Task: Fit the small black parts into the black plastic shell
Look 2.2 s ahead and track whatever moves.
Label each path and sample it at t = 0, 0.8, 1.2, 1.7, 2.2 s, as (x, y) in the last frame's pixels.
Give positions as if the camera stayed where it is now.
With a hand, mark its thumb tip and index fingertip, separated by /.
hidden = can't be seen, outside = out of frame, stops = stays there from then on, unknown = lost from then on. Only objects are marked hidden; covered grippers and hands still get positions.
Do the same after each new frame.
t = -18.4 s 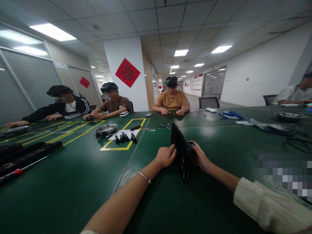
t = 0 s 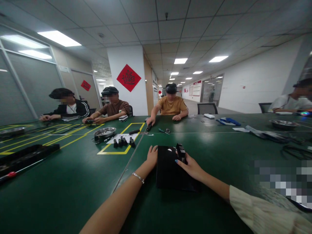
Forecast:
black plastic shell: (175, 169) (172, 168) (174, 167) (171, 163) (180, 149)
left hand: (163, 155)/(165, 151) (154, 149)/(154, 147) (152, 145)/(153, 147) (143, 144)/(147, 143) (146, 143)/(150, 144)
right hand: (178, 161)/(177, 153) (170, 189)/(165, 167) (156, 190)/(153, 173) (148, 176)/(150, 165) (167, 158)/(166, 149)

